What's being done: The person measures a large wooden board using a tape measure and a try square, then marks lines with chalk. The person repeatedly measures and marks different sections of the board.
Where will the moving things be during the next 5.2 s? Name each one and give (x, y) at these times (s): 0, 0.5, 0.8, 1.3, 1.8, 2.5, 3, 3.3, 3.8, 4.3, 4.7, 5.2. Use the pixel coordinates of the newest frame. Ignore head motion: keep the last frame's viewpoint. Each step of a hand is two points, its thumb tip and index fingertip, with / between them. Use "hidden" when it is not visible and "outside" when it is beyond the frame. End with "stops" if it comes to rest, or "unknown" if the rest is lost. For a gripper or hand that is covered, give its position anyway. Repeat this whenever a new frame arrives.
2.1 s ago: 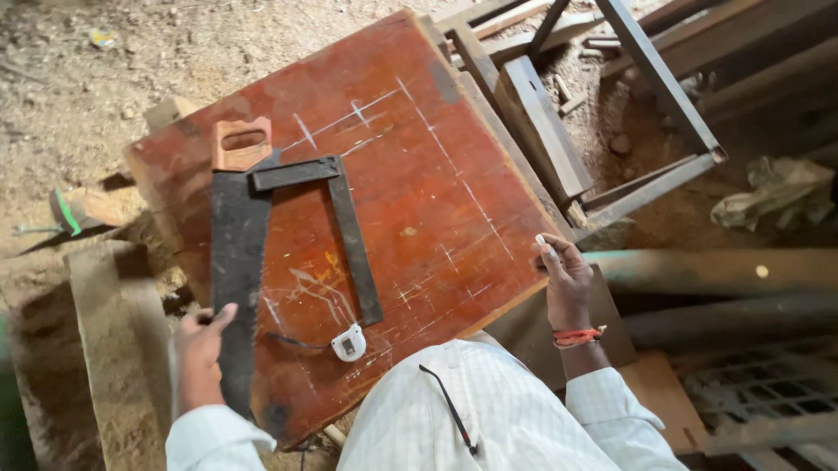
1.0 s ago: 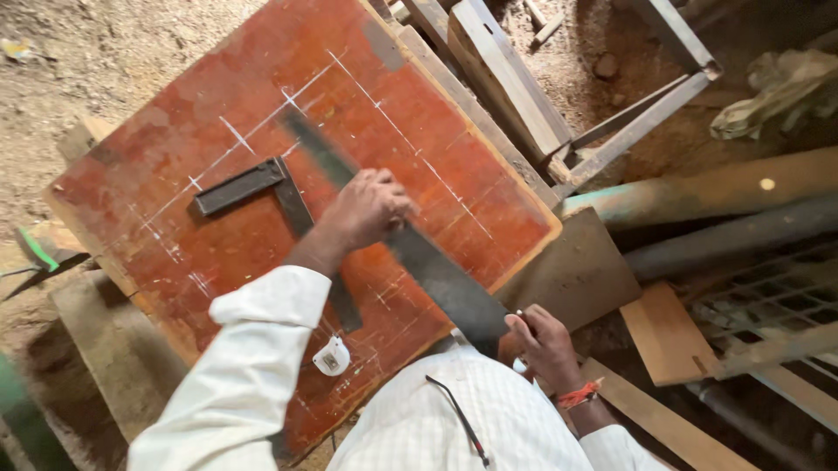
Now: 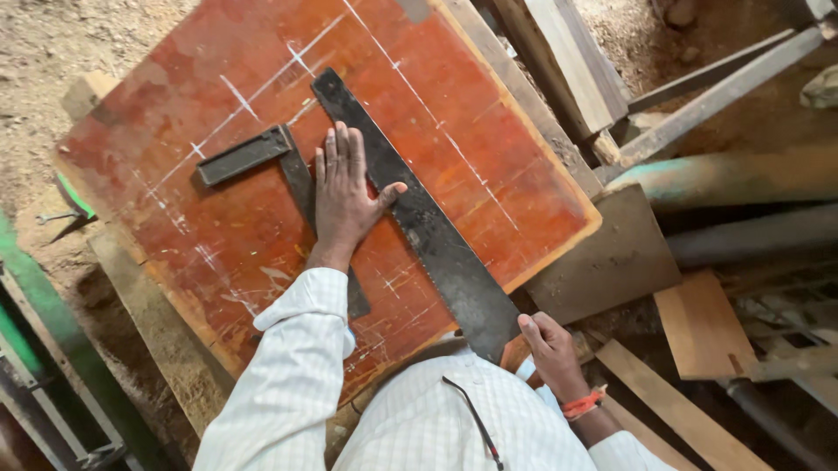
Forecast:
small piece of white chalk: hidden hidden hidden hidden hidden hidden hidden hidden (471, 209) (363, 112) (367, 116) (436, 188)
right hand: (524, 318)/(533, 339) (524, 321)/(535, 342) (523, 317)/(533, 339) (522, 317)/(533, 340) (526, 315)/(530, 338) (523, 317)/(533, 343) (524, 318)/(533, 344) (525, 316)/(529, 338) (476, 215)/(476, 208) (366, 112)/(367, 109) (371, 116)/(376, 117) (441, 188)/(443, 190)

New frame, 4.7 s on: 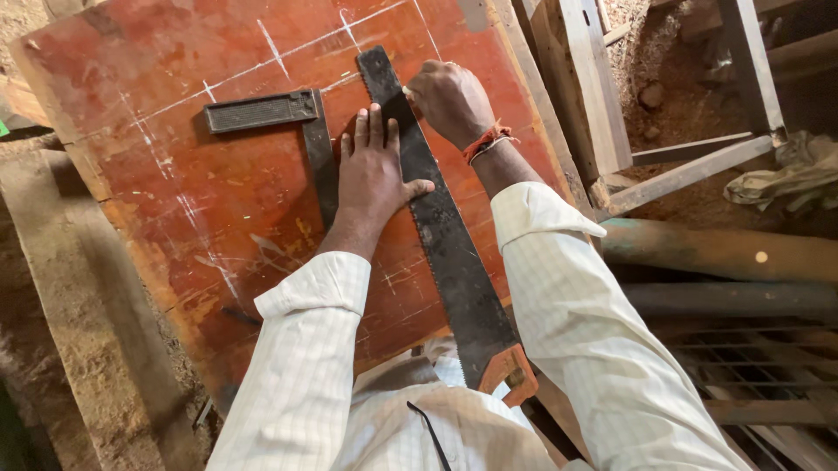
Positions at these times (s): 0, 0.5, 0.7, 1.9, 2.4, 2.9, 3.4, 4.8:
hand saw with wooden handle: (443, 233) (448, 229) (450, 232) (508, 243) (708, 144) (645, 159) (545, 98) (429, 102)
black metal try square: (316, 136) (316, 136) (316, 136) (316, 136) (316, 136) (344, 116) (430, 95) (378, 81)
white tape measure: hidden hidden hidden hidden hidden hidden (341, 306) (307, 383)
small piece of white chalk: (406, 90) (460, 186) (475, 214) (573, 333) (716, 269) (680, 252) (596, 172) hidden
left hand: (433, 189)/(389, 117) (438, 185)/(396, 113) (441, 184)/(397, 110) (404, 166)/(367, 124) (367, 200)/(336, 206) (380, 168)/(349, 170) (467, 179)/(457, 177) outside/(183, 394)
right hand: (411, 91)/(415, 94) (466, 188)/(466, 190) (482, 219)/(480, 219) (578, 341)/(568, 330) (723, 282)/(719, 260) (688, 265)/(681, 245) (604, 182)/(593, 166) (296, 404)/(308, 394)

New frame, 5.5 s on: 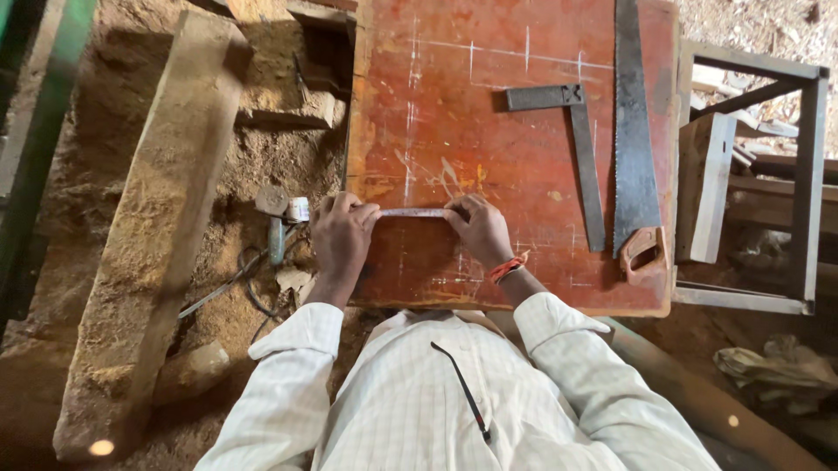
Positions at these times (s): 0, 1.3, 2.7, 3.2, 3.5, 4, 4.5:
white tape measure: (364, 213) (368, 206) (363, 207) (362, 209) (362, 208) (362, 211) (373, 128)
small piece of white chalk: hidden hidden (452, 193) (448, 200) (447, 197) (473, 186) (509, 177)
left hand: (378, 218)/(373, 210) (374, 207)/(377, 198) (375, 209)/(377, 202) (371, 211)/(374, 204) (371, 211)/(374, 204) (372, 213)/(374, 207) (386, 116)/(386, 115)
right hand: (446, 214)/(451, 210) (437, 206)/(437, 201) (455, 195)/(457, 194) (450, 201)/(453, 197) (448, 199)/(453, 196) (482, 189)/(477, 187) (514, 179)/(513, 179)

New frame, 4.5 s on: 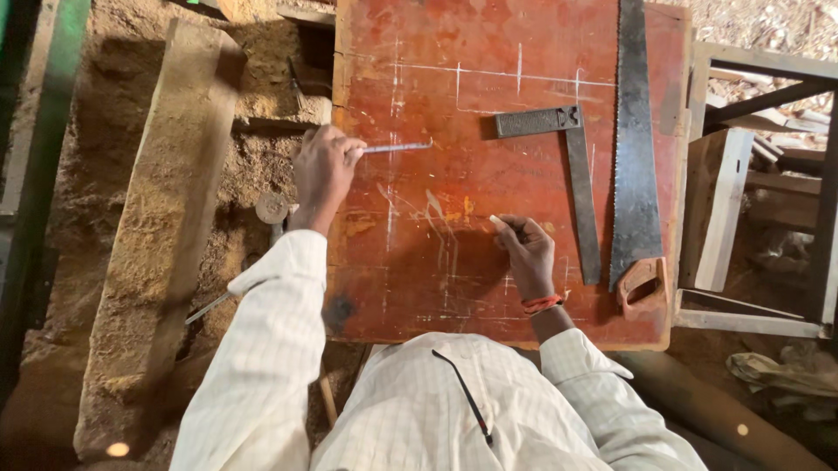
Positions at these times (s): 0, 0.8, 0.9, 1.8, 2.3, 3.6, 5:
hand saw with wooden handle: (635, 164) (635, 164) (635, 164) (635, 164) (635, 164) (644, 150) (467, 169)
white tape measure: (351, 153) (351, 131) (353, 131) (351, 126) (350, 125) (553, 291) (519, 311)
small piece of white chalk: (494, 220) (489, 205) (488, 205) (433, 122) (432, 118) hidden hidden
left hand: (358, 150)/(358, 149) (361, 132)/(361, 129) (360, 132)/(362, 129) (358, 129)/(359, 127) (357, 131)/(357, 126) (567, 343)/(598, 323) (438, 318)/(441, 322)
right hand: (499, 224)/(498, 221) (495, 210)/(494, 207) (493, 209)/(493, 207) (437, 125)/(441, 120) (434, 121)/(440, 119) (660, 279)/(673, 283) (452, 284)/(455, 260)

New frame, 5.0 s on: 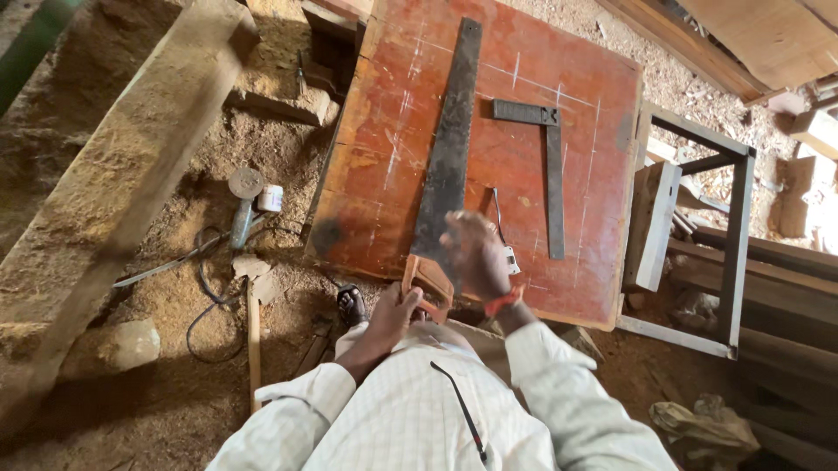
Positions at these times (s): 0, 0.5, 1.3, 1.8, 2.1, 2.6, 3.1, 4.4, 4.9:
left hand: (419, 290)/(419, 297) (416, 304)/(419, 294) (411, 291)/(415, 302) (412, 292)/(416, 302) (412, 291)/(416, 301) (413, 292)/(417, 302) (414, 294)/(418, 305) (411, 294)/(415, 304) (410, 292)/(391, 304)
right hand: (445, 240)/(450, 219) (436, 216)/(455, 176) stops

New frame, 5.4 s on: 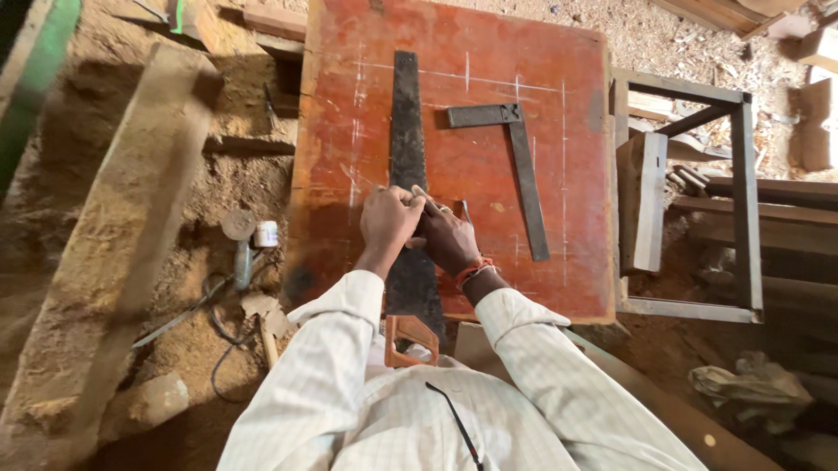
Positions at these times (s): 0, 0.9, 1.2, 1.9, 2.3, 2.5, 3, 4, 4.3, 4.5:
hand saw with wooden handle: (410, 222) (411, 207) (411, 201) (409, 197) (409, 199) (410, 195) (408, 195) (406, 210) (406, 218) (405, 224)
small piece of white chalk: (416, 191) (375, 138) (387, 109) (389, 114) (389, 127) (387, 139) (387, 207) (384, 248) (354, 326) hidden
left hand: (421, 201)/(410, 206) (368, 137)/(365, 137) (381, 109)/(380, 99) (381, 111)/(382, 114) (381, 126)/(382, 127) (383, 135)/(380, 138) (382, 203)/(376, 211) (374, 250)/(373, 251) (347, 315)/(361, 322) (348, 349)/(357, 359)

